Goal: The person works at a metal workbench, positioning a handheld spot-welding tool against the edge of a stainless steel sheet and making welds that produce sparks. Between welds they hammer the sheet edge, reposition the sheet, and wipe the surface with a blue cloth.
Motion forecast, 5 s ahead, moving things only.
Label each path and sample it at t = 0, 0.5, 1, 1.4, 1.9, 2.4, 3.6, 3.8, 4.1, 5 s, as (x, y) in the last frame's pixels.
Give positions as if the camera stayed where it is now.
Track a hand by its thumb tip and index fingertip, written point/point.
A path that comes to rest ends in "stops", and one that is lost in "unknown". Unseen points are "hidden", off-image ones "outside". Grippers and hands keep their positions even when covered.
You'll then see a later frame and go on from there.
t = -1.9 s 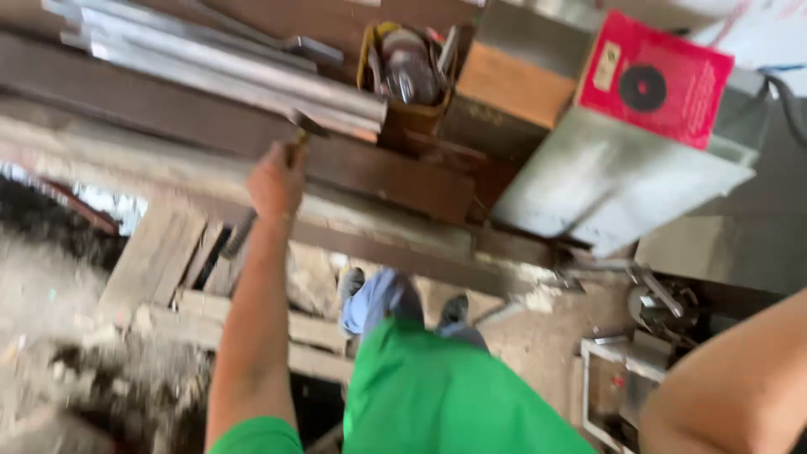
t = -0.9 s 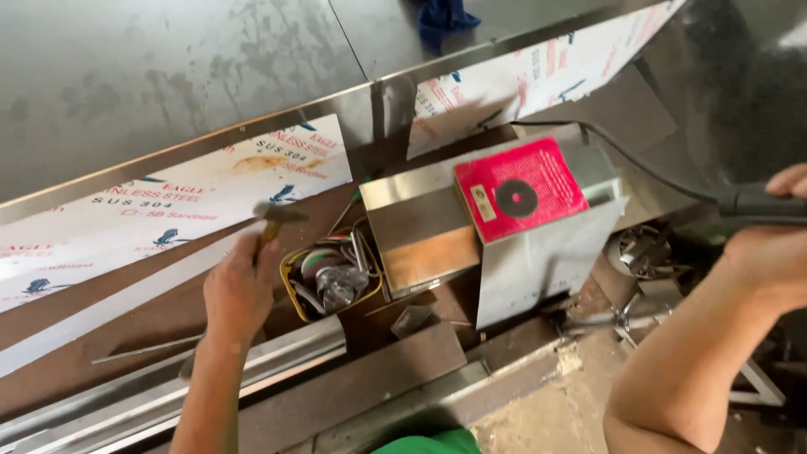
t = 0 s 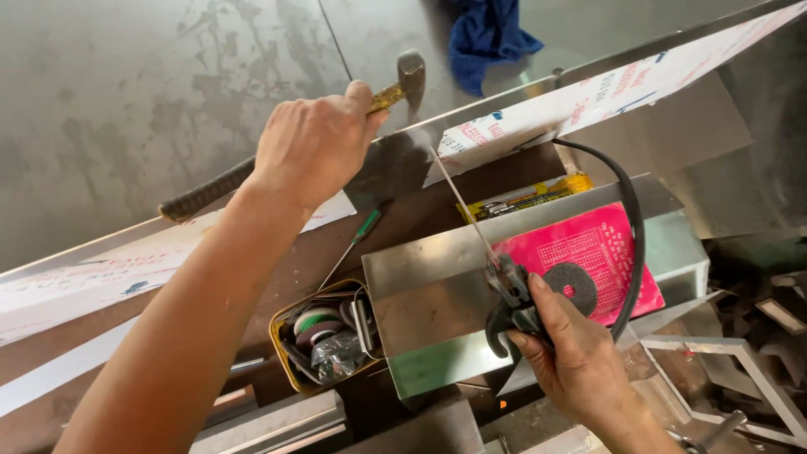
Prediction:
hammer with black grip: (309, 141) (297, 138) (316, 122) (313, 117) stops
black welding electrode holder with rod: (520, 300) (488, 298) (499, 303) (491, 288) (489, 283) (496, 278) (494, 273) (494, 273) (497, 276) (498, 269)
left hand: (380, 113)/(347, 113) (378, 117)/(347, 110) (397, 105)/(366, 89) (410, 97)/(372, 98) (398, 135)/(365, 96) (396, 120)/(364, 98) (385, 113)/(364, 99) stops
right hand: (512, 336)/(536, 277) (488, 331)/(503, 272) (499, 337)/(513, 275) (496, 323)/(508, 261) (493, 314)/(504, 254) (495, 307)/(510, 251) (491, 302)/(507, 245) (492, 302)/(510, 246) stops

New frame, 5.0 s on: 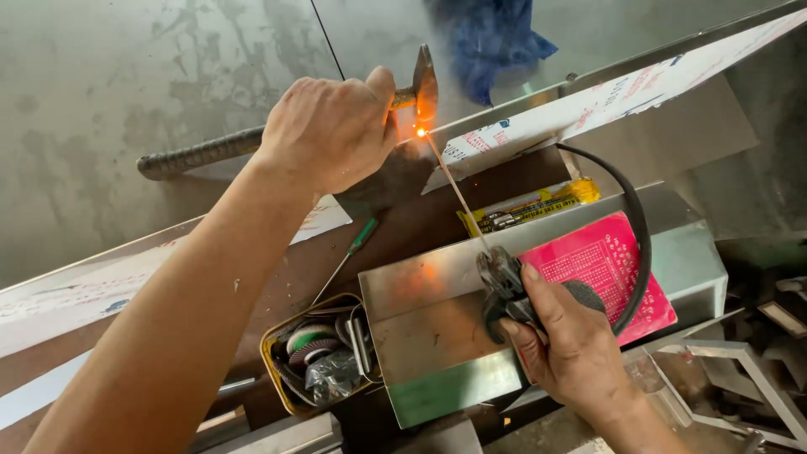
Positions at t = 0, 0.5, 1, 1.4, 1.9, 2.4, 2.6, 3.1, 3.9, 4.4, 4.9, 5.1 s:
hammer with black grip: (303, 125) (304, 124) (304, 124) (304, 124) (305, 125) (308, 110) (373, 55) (356, 117) (343, 137) (352, 141) (379, 153) (378, 152)
black welding electrode holder with rod: (509, 293) (509, 292) (508, 292) (512, 294) (516, 291) (605, 300) (661, 315) (694, 312) outside outside (797, 379) (799, 385)
blue cloth: (497, 45) (497, 45) (497, 45) (497, 45) (497, 45) (497, 45) (518, 35) (456, 116) (433, 98) (427, 109) (412, 90) (411, 86)
left hand: (388, 121)/(361, 106) (391, 119)/(362, 104) (382, 123)/(368, 103) (384, 116)/(362, 105) (391, 116)/(362, 107) (389, 98)/(363, 88) (458, 29)/(427, 2) (443, 118)/(419, 85) (427, 130)/(406, 107) (450, 125)/(413, 98) (432, 127)/(433, 105) (434, 127)/(435, 104)
right hand: (507, 323)/(529, 270) (506, 321)/(528, 263) (504, 324)/(527, 263) (510, 326)/(533, 269) (513, 324)/(534, 265) (585, 329)/(653, 277) (622, 337)/(722, 298) (649, 332)/(767, 294) outside outside outside/(784, 371) outside/(777, 372)

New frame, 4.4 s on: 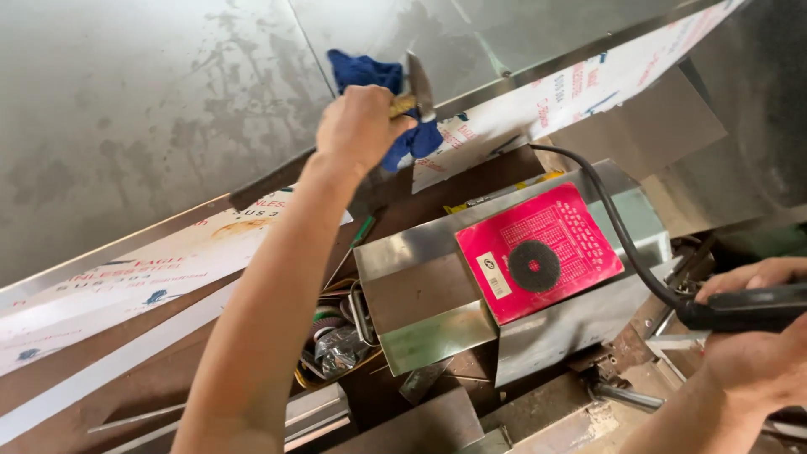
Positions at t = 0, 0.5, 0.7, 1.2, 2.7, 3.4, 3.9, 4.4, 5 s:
hammer with black grip: (340, 139) (365, 151) (364, 150) (364, 152) (354, 89) (235, 184) (300, 176) (293, 170) (298, 188)
black welding electrode holder with rod: (759, 309) (708, 298) (699, 295) (682, 288) (637, 257) (591, 256) (575, 245) (621, 248) (653, 257)
blue cloth: (388, 103) (382, 94) (381, 91) (382, 90) (412, 105) (391, 86) stops
left hand: (417, 121)/(387, 103) (405, 126)/(405, 108) (406, 126)/(407, 108) (405, 128)/(406, 108) (410, 59)/(395, 51) (290, 138)/(267, 151) (325, 170)/(303, 169) (320, 173)/(304, 168) (321, 186)/(304, 177)
right hand: outside/(751, 309) (754, 307)/(705, 298) (734, 310)/(691, 293) (701, 297)/(663, 287) (602, 291)/(688, 249) (571, 286)/(632, 235) (559, 274)/(614, 224) (590, 277)/(670, 228) (618, 285)/(705, 243)

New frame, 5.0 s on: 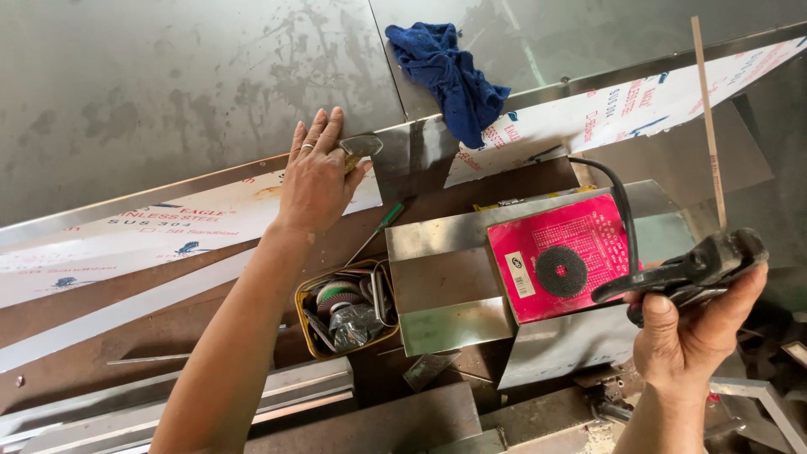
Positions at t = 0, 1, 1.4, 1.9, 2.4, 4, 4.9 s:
hammer with black grip: (345, 161) (347, 177) (346, 178) (248, 187) (212, 176) (198, 193) (385, 143)
black welding electrode holder with rod: (694, 275) (620, 283) (569, 241) (693, 231) (734, 308) (593, 270) (548, 263)
left hand: (367, 163)/(352, 153) (348, 174)/(342, 174) (362, 169)/(341, 173) (278, 161)/(248, 183) (258, 157)/(225, 157) (244, 169)/(205, 174) (415, 139)/(411, 137)
right hand: (654, 298)/(751, 268) (599, 305)/(662, 265) (557, 265)/(597, 214) (670, 258)/(714, 219) (704, 302)/(722, 286) (592, 302)/(611, 272) (542, 298)/(566, 239)

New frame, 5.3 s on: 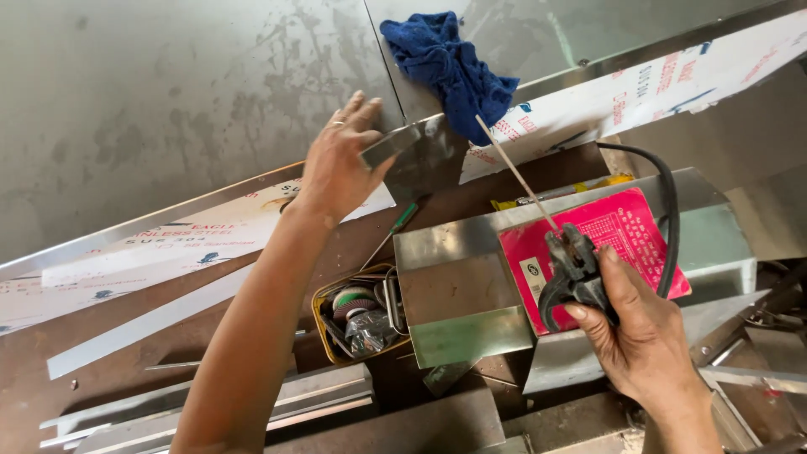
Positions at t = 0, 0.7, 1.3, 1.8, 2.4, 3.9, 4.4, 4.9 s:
hammer with black grip: (368, 158) (308, 151) (330, 149) (346, 154) (302, 173) (251, 342) outside outside
black welding electrode holder with rod: (577, 275) (521, 273) (528, 257) (515, 244) (527, 252) outside outside outside
left hand: (393, 156)/(389, 150) (383, 138)/(346, 103) (376, 137)/(356, 130) (376, 144)/(352, 144) (381, 149)/(344, 129) (296, 307)/(267, 316) outside outside
right hand: (572, 314)/(605, 251) (524, 306)/(528, 238) (524, 289)/(541, 219) (513, 279)/(530, 211) (524, 282)/(544, 213) (746, 332)/outside outside outside

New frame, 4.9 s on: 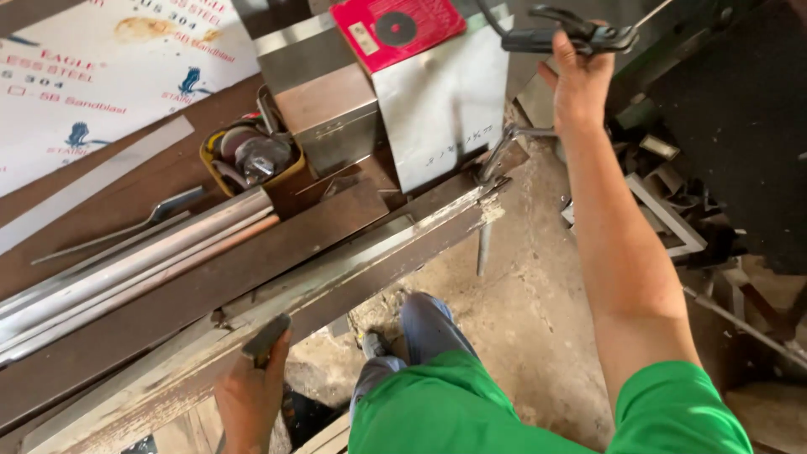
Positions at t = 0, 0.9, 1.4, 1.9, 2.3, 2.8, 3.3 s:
hammer with black grip: (260, 356) (488, 224) (476, 127) outside outside outside outside
black welding electrode holder with rod: (574, 38) outside outside outside outside outside outside
left hand: (287, 339)/(271, 334) (498, 200)/(479, 207) (472, 98)/(454, 115) outside outside outside outside
right hand: (562, 42)/(584, 31) outside outside outside outside outside outside

